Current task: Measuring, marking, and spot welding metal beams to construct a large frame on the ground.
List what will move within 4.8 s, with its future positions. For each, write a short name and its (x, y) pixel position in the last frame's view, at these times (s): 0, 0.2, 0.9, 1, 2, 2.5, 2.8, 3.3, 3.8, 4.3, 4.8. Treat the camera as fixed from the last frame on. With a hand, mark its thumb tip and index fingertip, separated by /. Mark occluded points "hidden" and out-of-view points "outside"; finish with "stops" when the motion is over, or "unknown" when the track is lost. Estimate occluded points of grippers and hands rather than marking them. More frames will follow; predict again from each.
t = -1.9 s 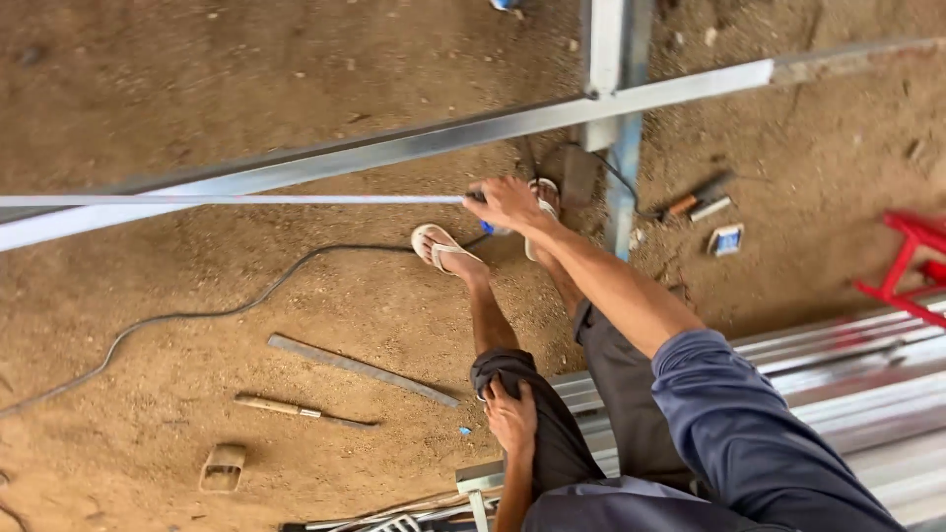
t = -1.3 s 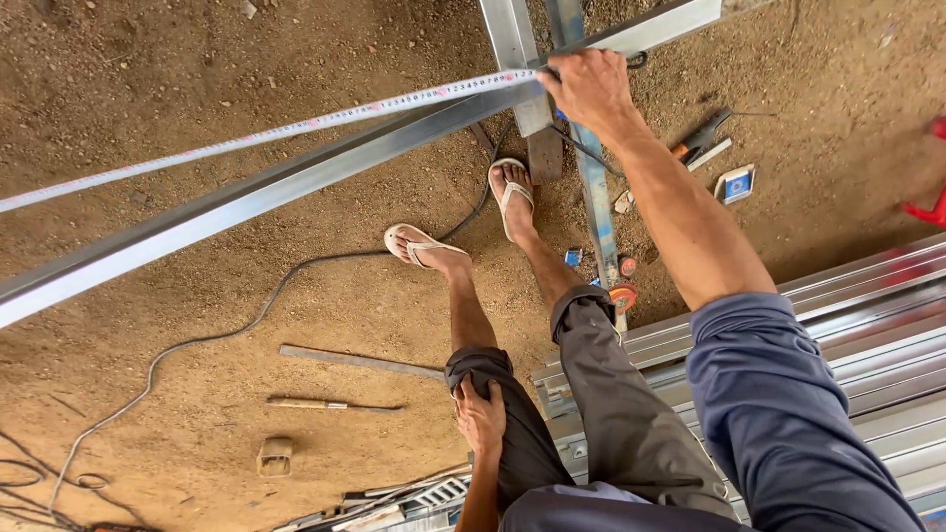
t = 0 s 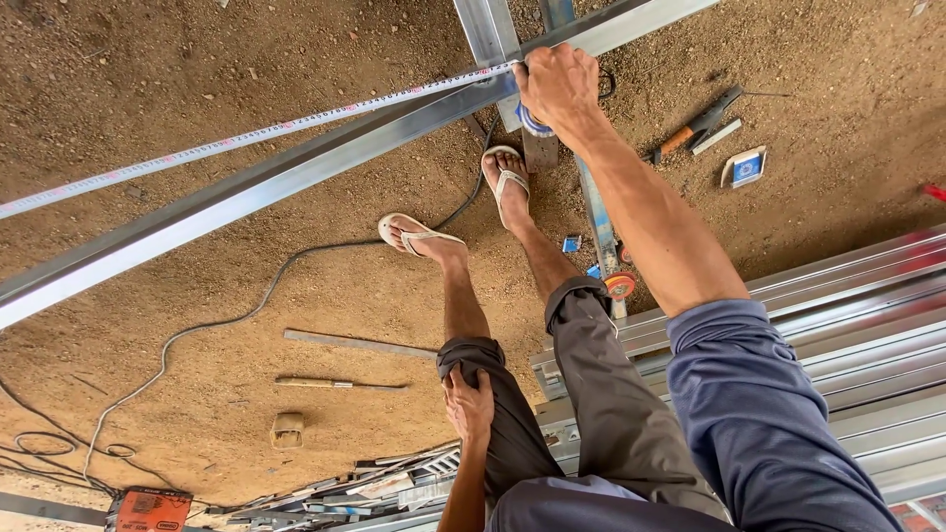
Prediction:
blue tape measure: (538, 115) (538, 116) (534, 118) (534, 118) (516, 205) (363, 514) (282, 174) outside outside outside outside
left hand: (480, 371)/(457, 364) (479, 371)/(456, 364) (480, 369)/(456, 364) (479, 369)/(455, 364) outside outside outside outside outside (7, 204)/(15, 207) outside/(5, 198)
right hand: (515, 69)/(535, 68) (516, 70)/(535, 70) (512, 74)/(530, 75) (513, 74)/(530, 75) (429, 213)/(478, 191) unknown

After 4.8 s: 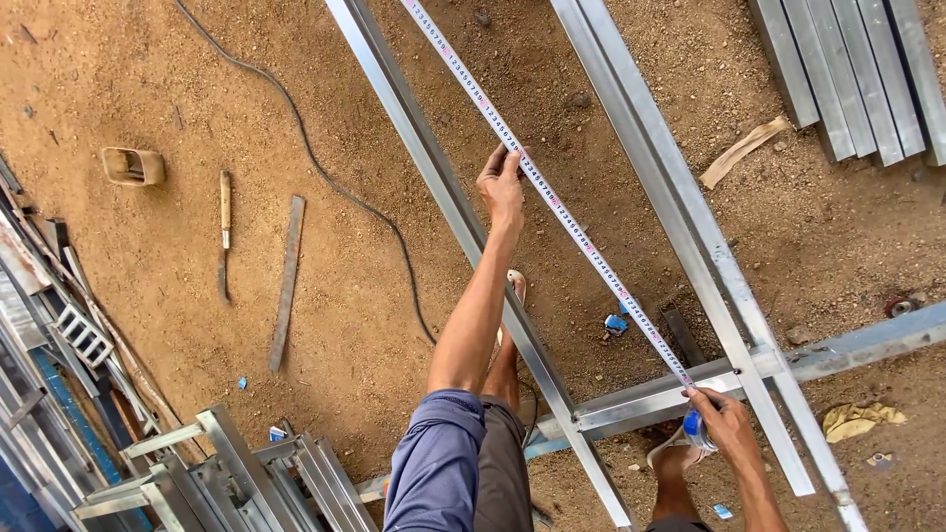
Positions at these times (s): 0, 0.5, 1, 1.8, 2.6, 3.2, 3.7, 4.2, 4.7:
blue tape measure: (699, 427) (694, 422) (683, 404) (688, 409) (698, 396) stops
left hand: (516, 154)/(505, 142) (523, 157)/(513, 147) (531, 170)/(524, 160) (530, 177)/(520, 170) (519, 444)/(516, 430) (517, 440)/(512, 426) (656, 345)/(645, 344) (652, 328)/(645, 327) (579, 399)/(583, 412)
right hand: (692, 392)/(698, 389) (685, 390)/(684, 390) (672, 376)/(673, 381) (683, 374)/(686, 382) (717, 365)/(717, 367) stops

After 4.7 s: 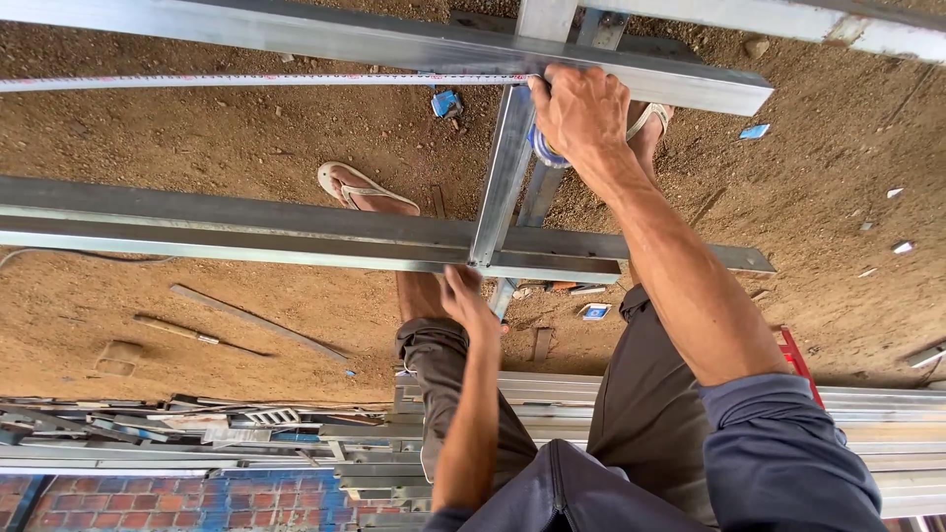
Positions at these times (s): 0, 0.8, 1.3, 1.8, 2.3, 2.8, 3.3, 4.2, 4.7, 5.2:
blue tape measure: (550, 145) (560, 140) (566, 127) (569, 130) (564, 128) (555, 131) (573, 107) (585, 72) (573, 62) (581, 57)
left hand: (449, 265)/(464, 270) (526, 277)/(533, 274) (530, 256)/(507, 266) (530, 255)/(506, 268) (519, 267)/(512, 270) (505, 276)/(504, 292) outside (626, 308)/(627, 270) (595, 303)/(586, 261) (591, 300)/(585, 259)
right hand: (533, 80)/(550, 74) (537, 77)/(556, 67) (541, 61)/(559, 62) (543, 64)/(558, 63) (541, 71)/(551, 65) (536, 73)/(542, 79) (535, 57)/(560, 68) (530, 34)/(553, 32) (522, 53)/(550, 25) (532, 22)/(562, 21)

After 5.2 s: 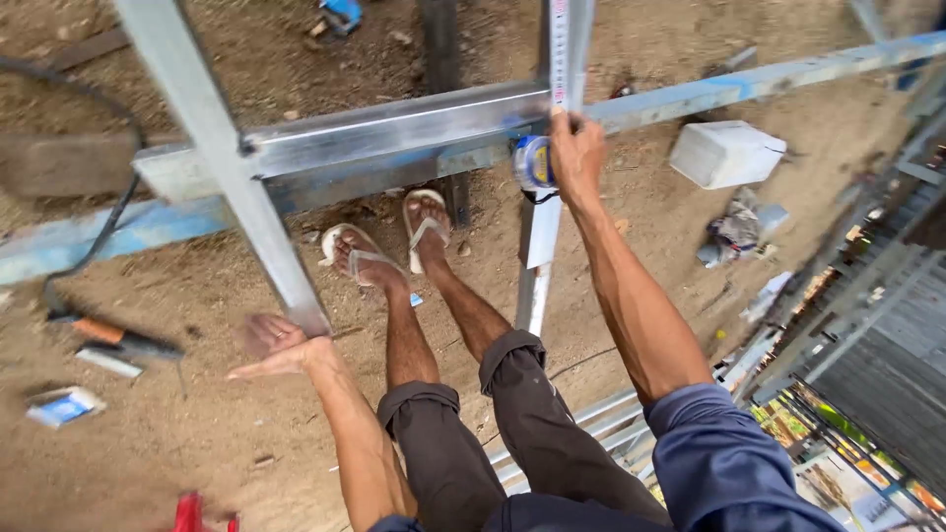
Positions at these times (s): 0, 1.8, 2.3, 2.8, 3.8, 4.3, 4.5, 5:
blue tape measure: (537, 161) (515, 166) (502, 148) (531, 168) (598, 303) (562, 361) (524, 342) hidden
left hand: (237, 367)/(251, 314) (290, 418)/(298, 401) unknown
right hand: (558, 113)/(547, 134) (542, 116)/(536, 128) (525, 108)/(518, 116) (561, 112)/(551, 115) (603, 231)/(587, 259) (571, 289)/(535, 294) (531, 261)/(500, 280) unknown

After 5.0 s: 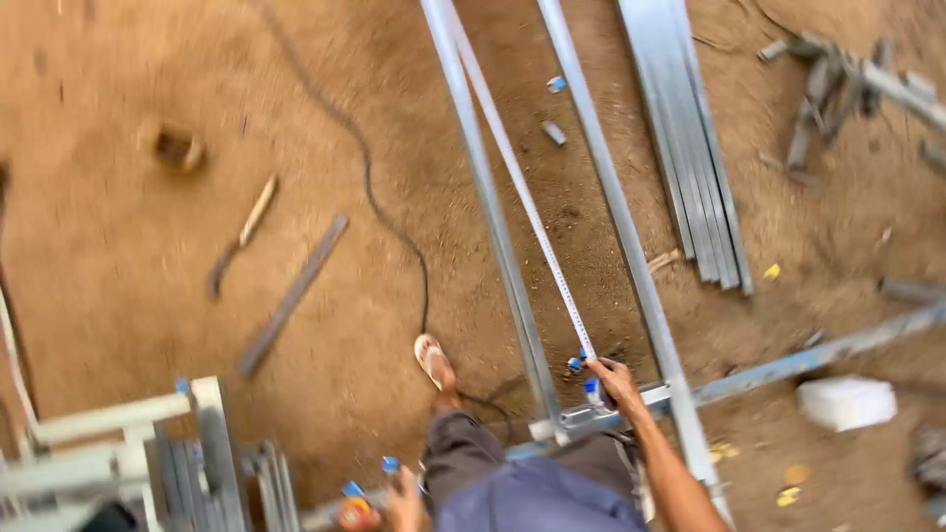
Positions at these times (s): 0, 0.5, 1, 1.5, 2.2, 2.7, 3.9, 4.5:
blue tape measure: (597, 392) (515, 350) (513, 360) (482, 397) (377, 366) (399, 359) (424, 423) (449, 443)
left hand: (404, 467)/(405, 475) (329, 368)/(337, 368) (438, 192)/(456, 209) (444, 235)/(447, 248) (393, 174)/(392, 185) (400, 196)/(397, 208) (429, 295)/(464, 282) (437, 300)/(457, 285)
right hand: (587, 359)/(581, 365) (504, 316)/(498, 325) (497, 323)/(491, 338) (480, 354)/(477, 371) (401, 307)/(385, 336) (417, 316)/(409, 339) (448, 425)/(438, 415) (466, 444)/(459, 439)

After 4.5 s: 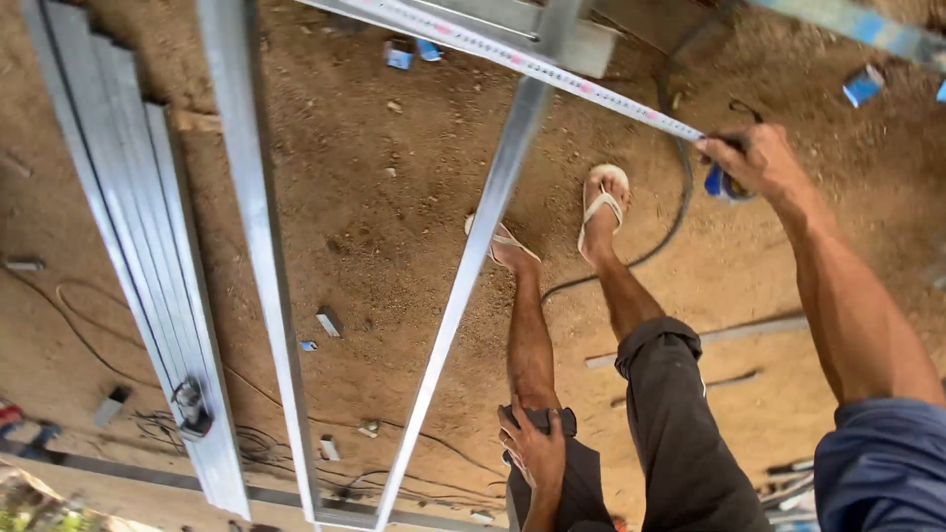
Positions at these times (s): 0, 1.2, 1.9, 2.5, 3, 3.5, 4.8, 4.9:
blue tape measure: (727, 180) (724, 152) (638, 422) (569, 491) outside outside (442, 456) (456, 405)
left hand: (551, 411)/(514, 397) (543, 409)/(508, 397) (540, 397)/(548, 372) outside outside outside (374, 465)/(375, 460) (375, 463)/(377, 457)
right hand: (703, 144)/(703, 156) (708, 115)/(713, 111) (577, 398)/(596, 399) unknown

